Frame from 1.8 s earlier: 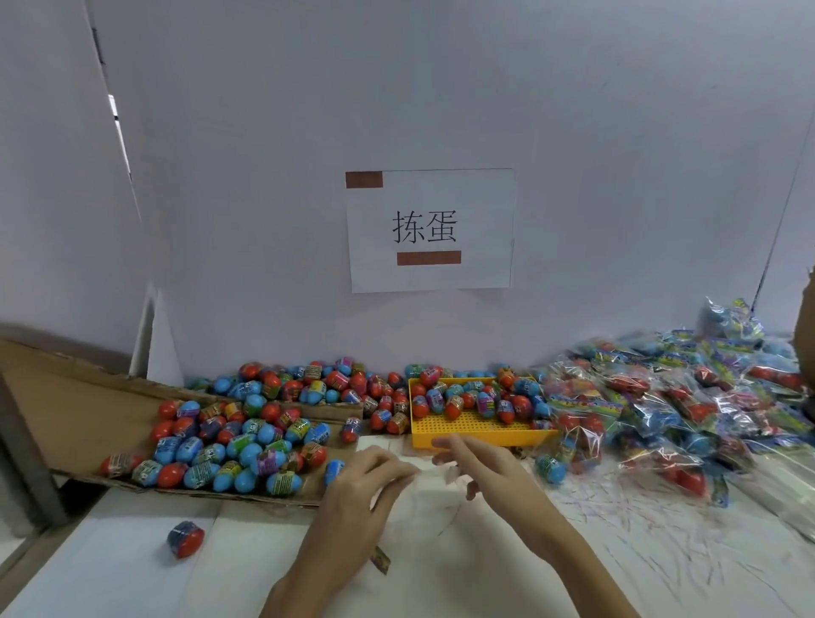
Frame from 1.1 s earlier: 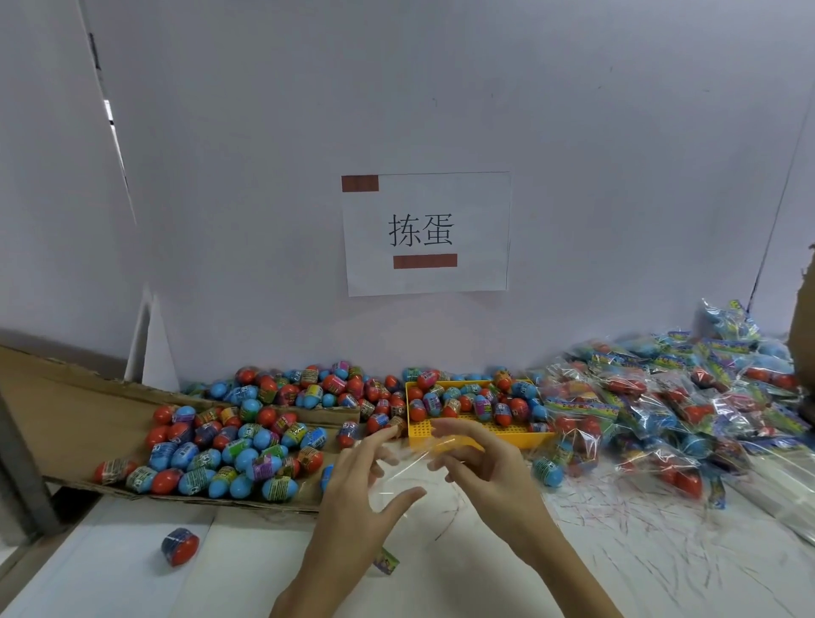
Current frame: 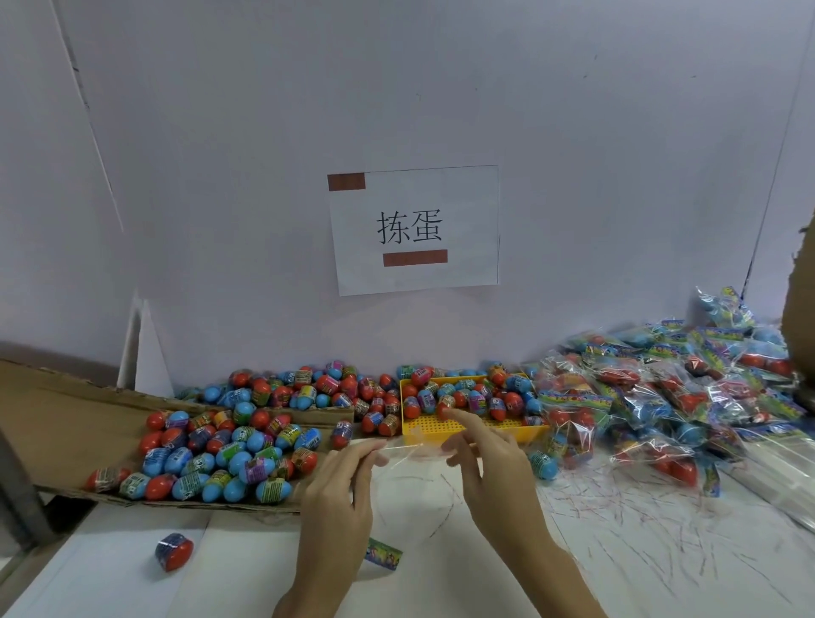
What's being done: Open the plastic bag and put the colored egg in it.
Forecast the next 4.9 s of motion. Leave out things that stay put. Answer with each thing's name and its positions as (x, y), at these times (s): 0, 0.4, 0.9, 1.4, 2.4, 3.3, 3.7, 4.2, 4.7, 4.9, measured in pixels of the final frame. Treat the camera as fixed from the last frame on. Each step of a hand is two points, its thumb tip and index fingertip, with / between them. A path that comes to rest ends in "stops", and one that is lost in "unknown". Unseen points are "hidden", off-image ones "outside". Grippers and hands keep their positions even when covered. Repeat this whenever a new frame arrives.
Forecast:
clear plastic bag with colorful header: (407, 497) (399, 504) (403, 491) (408, 486) (393, 482) (394, 490) (297, 471) (301, 479) (356, 493) (355, 499)
red egg with dark blue wrapper: (349, 477) (349, 477) (349, 477) (349, 477) (349, 477) (349, 477) (349, 477) (348, 464) (406, 428) (375, 441)
left hand: (371, 462)/(383, 441) (370, 458)/(381, 444) (391, 480)/(395, 433) (405, 473)/(402, 463) (385, 464)/(366, 444) (409, 481)/(401, 444) (318, 442)/(288, 429) (323, 449)/(294, 437) (384, 478)/(351, 434) (389, 483)/(360, 434)
right hand: (453, 435)/(440, 411) (424, 447)/(418, 454) (455, 425)/(435, 443) (478, 415)/(435, 446) (428, 465)/(411, 450) (428, 469)/(394, 463) (439, 488)/(389, 470) (343, 467)/(344, 439) (411, 429)/(407, 405) (380, 452)/(386, 423)

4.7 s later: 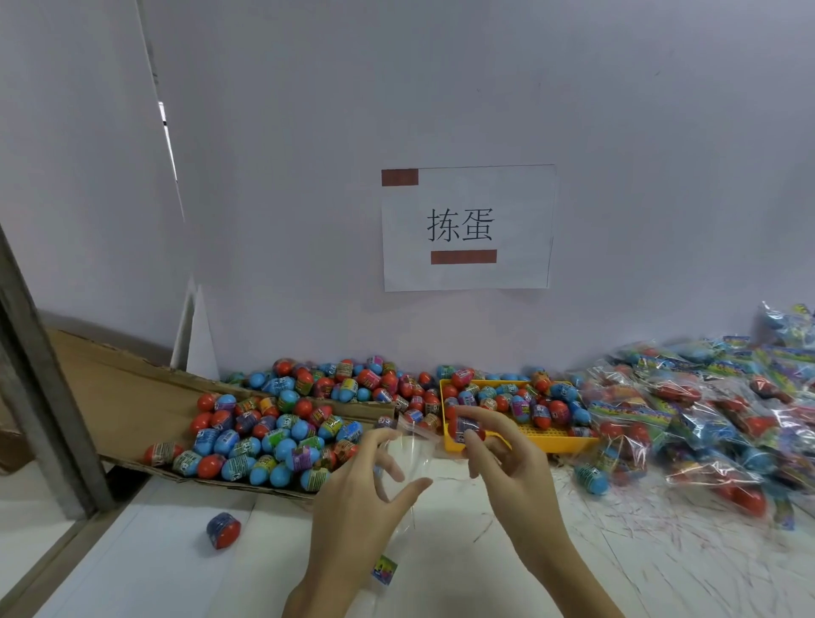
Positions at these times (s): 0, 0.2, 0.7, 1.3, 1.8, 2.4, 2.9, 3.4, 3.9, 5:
clear plastic bag with colorful header: (405, 491) (405, 496) (405, 500) (398, 529) (393, 536) (411, 520) (413, 506) (403, 485) (345, 452) (475, 427)
red egg with dark blue wrapper: (466, 429) (435, 439) (426, 453) (405, 506) (406, 509) (409, 512) (406, 497) (385, 485) (360, 484) (471, 439)
blue egg with printed wrapper: (369, 472) (369, 472) (369, 472) (369, 472) (369, 472) (369, 472) hidden hidden hidden (493, 402)
left hand: (434, 478)/(401, 431) (442, 484)/(409, 432) (445, 484)/(417, 439) (438, 506)/(425, 459) (428, 511)/(424, 461) (454, 494)/(419, 425) (453, 492)/(415, 431) (428, 466)/(397, 434) (362, 430)/(330, 416) (505, 441)/(468, 390)
right hand: (464, 431)/(461, 406) (432, 451)/(440, 422) (422, 464)/(425, 437) (413, 484)/(396, 480) (395, 488)/(375, 498) (432, 467)/(407, 471) (431, 455)/(408, 465) (471, 419)/(453, 409) (381, 486)/(355, 445) (504, 415)/(494, 391)

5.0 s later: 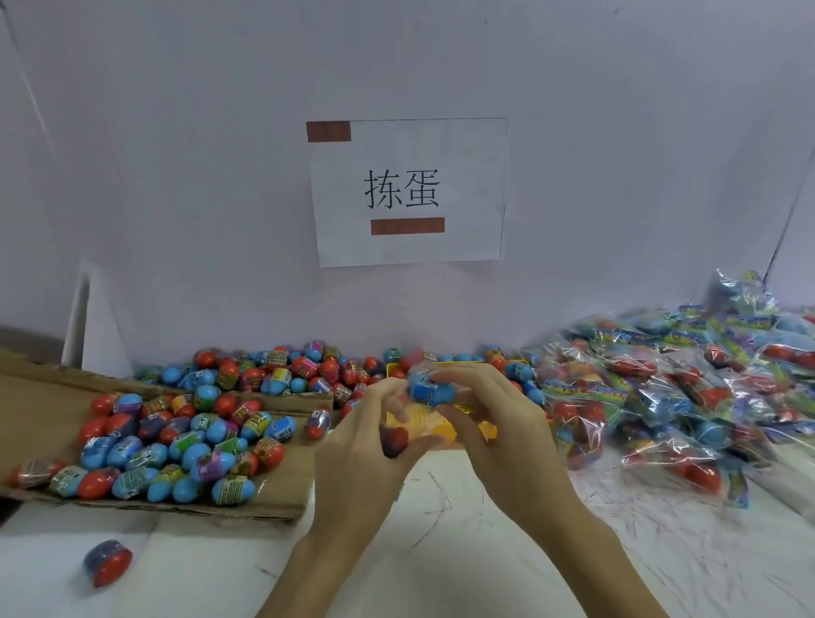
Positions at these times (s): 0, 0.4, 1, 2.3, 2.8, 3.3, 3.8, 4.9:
clear plastic bag with colorful header: (410, 420) (402, 419) (400, 436) (399, 434) (401, 441) (400, 431) (419, 471) (414, 454)
red egg with dark blue wrapper: (395, 440) (386, 434) (416, 435) (400, 446) (400, 453) (393, 448) (421, 485) (418, 473)
blue egg with printed wrapper: (430, 390) (414, 408) (431, 404) (373, 423) (377, 445) (367, 436) (392, 490) (391, 461)
left hand: (444, 436)/(402, 378) (440, 438)/(401, 383) (402, 440)/(400, 413) (391, 422)/(399, 413) (376, 407)/(409, 407) (390, 429)/(387, 406) (431, 456)/(436, 442) (417, 449)/(417, 431)
right hand: (443, 405)/(431, 378) (424, 413)/(421, 386) (447, 399)/(452, 390) (420, 411)/(396, 401) (441, 399)/(428, 396) (468, 411)/(440, 378) (421, 407)/(428, 373) (460, 377)/(458, 356)

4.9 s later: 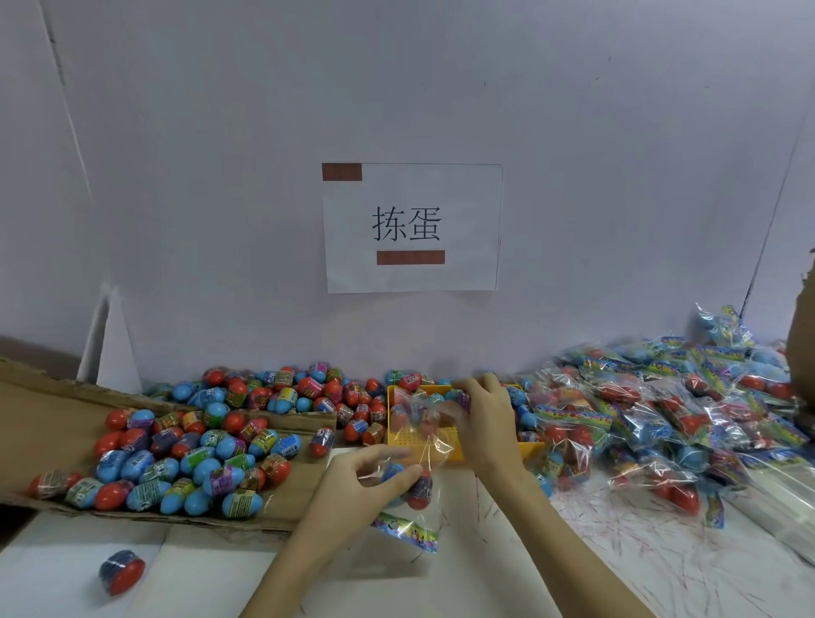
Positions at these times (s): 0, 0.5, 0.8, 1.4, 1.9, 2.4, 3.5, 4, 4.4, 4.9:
clear plastic bag with colorful header: (415, 471) (411, 473) (411, 467) (412, 482) (404, 481) (405, 498) (383, 459) (394, 466) (396, 466) (400, 472)
red egg with dark blue wrapper: (419, 489) (418, 488) (420, 484) (423, 497) (408, 494) (413, 513) (393, 477) (403, 485) (405, 485) (409, 492)
blue egg with printed wrapper: (393, 478) (393, 477) (395, 477) (400, 481) (382, 484) (390, 509) (369, 482) (372, 482) (377, 485) (384, 497)
blue egg with purple wrapper: hidden (449, 398) (433, 407) (423, 432) (415, 435) (397, 466) (373, 435) (394, 451) stops
red egg with blue wrapper: hidden hidden hidden hidden hidden (474, 410) (447, 407) (419, 418) (415, 427) (411, 448)
left hand: (418, 466)/(418, 450) (423, 466)/(407, 441) (423, 475)/(404, 435) (423, 466)/(408, 431) (401, 446)/(401, 416) (393, 436)/(411, 427) (381, 439)/(374, 412) (406, 456)/(399, 416) (403, 455)/(395, 417) (401, 451)/(401, 423)
right hand: (458, 400)/(456, 380) (444, 411)/(455, 384) (435, 422)/(432, 387) (419, 442)/(434, 420) (412, 447)/(418, 419) (400, 469)/(396, 445) (450, 399)/(451, 388) (424, 426)/(416, 405) (417, 435)/(406, 413) (410, 455)/(399, 429)

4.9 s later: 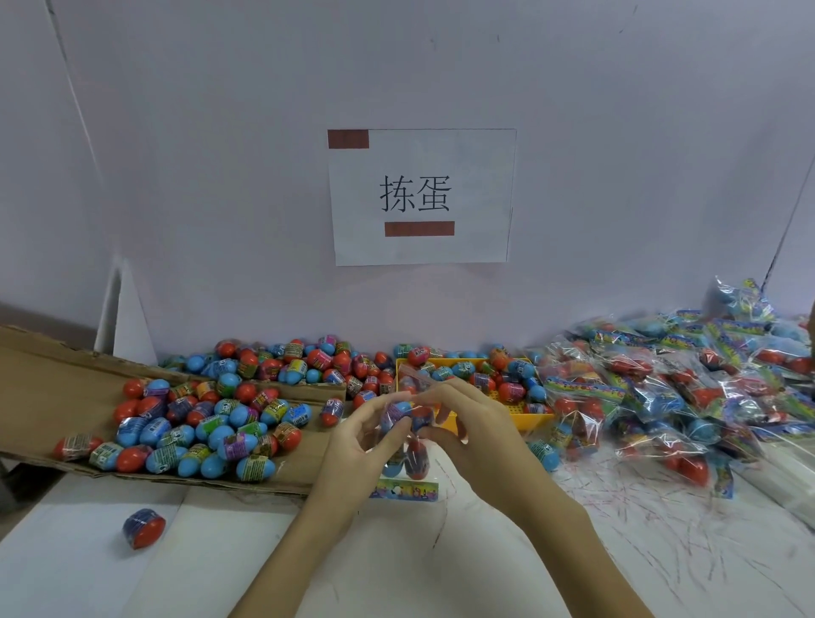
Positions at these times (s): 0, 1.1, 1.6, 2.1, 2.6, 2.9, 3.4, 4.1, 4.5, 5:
clear plastic bag with colorful header: (407, 440) (413, 445) (412, 444) (417, 445) (418, 444) (420, 448) (411, 471) (422, 480) (422, 485) (418, 487)
red egg with dark blue wrapper: (416, 459) (427, 463) (426, 464) (434, 472) (434, 463) (436, 471) (421, 497) (424, 497) (425, 506) (422, 508)
blue egg with printed wrapper: (392, 463) (399, 464) (398, 466) (406, 470) (404, 468) (408, 473) (395, 487) (404, 491) (402, 500) (398, 497)
blue egg with purple wrapper: (396, 417) (397, 426) (399, 426) (406, 429) (399, 426) (403, 435) (403, 452) (415, 460) stops
red egg with blue wrapper: (419, 417) (414, 440) (418, 440) (430, 442) (422, 434) (426, 444) (423, 470) (429, 473) (429, 482) (427, 482)
left hand: (409, 419)/(409, 393) (392, 396)/(407, 394) (392, 398)/(399, 393) (390, 397)/(406, 393) (386, 401)/(395, 395) (385, 400)/(391, 395) (391, 402)/(397, 398) (411, 414)/(420, 397) (412, 418)/(420, 405) (409, 418)/(420, 412)
right hand: (418, 423)/(407, 398) (419, 416)/(425, 410) (422, 421)/(428, 413) (434, 407)/(439, 405) (419, 399)/(414, 398) (427, 407)/(421, 421) (430, 397)/(433, 391) (423, 407)/(422, 394) (419, 407)/(422, 403) (425, 403)/(421, 398)

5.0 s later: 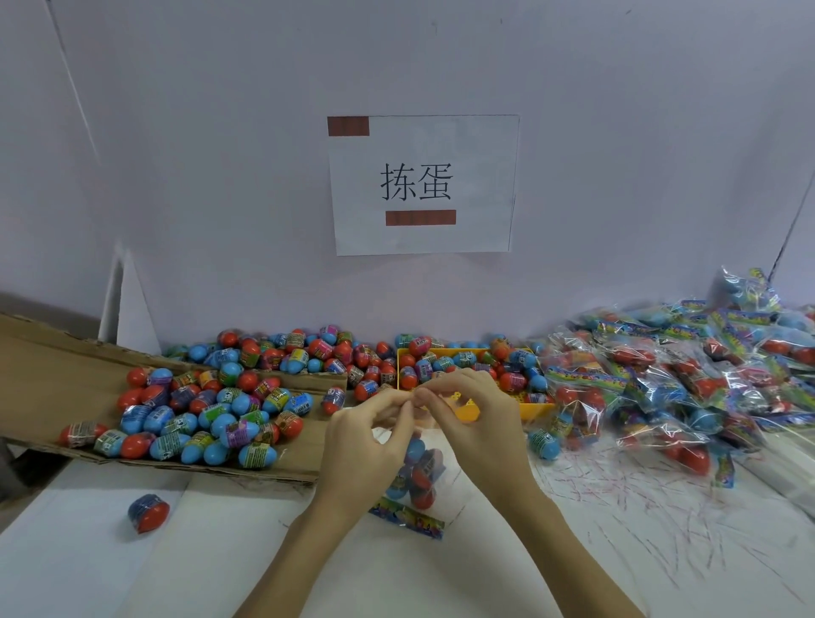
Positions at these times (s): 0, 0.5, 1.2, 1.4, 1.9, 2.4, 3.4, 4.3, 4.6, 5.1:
clear plastic bag with colorful header: (418, 474) (391, 452) (381, 442) (382, 434) (415, 440) (421, 450) (424, 448) (425, 458) (430, 459) (419, 463)
red egg with dark blue wrapper: (422, 494) (405, 468) (395, 462) (396, 460) (429, 463) (436, 472) (440, 460) (440, 471) (445, 468) (432, 468)
blue egg with printed wrapper: (397, 484) (379, 468) (369, 458) (370, 456) (403, 460) (408, 474) (413, 462) (414, 472) (419, 473) (404, 478)
blue egg with purple wrapper: (414, 450) (385, 431) (372, 429) (375, 428) (402, 428) (407, 437) (410, 434) (410, 437) (414, 439) (390, 436)
red egg with blue wrapper: (427, 469) (405, 441) (393, 439) (396, 437) (424, 437) (432, 443) (435, 440) (434, 446) (437, 444) (413, 452)
left hand: (409, 406)/(420, 400) (363, 390)/(379, 388) (346, 386)/(361, 381) (351, 386)/(366, 380) (375, 402)/(388, 391) (385, 404)/(390, 402) (376, 415)/(383, 400) (386, 426)/(391, 407) (388, 428)/(394, 411) (431, 419)/(424, 397)
right hand: (425, 391)/(421, 387) (497, 382)/(500, 378) (461, 411)/(439, 397) (421, 400)/(414, 384) (436, 398)/(432, 398) (449, 401)/(439, 398) (458, 406)/(448, 400) (452, 411)/(446, 408) (453, 418)/(451, 410) (420, 411)/(413, 390)

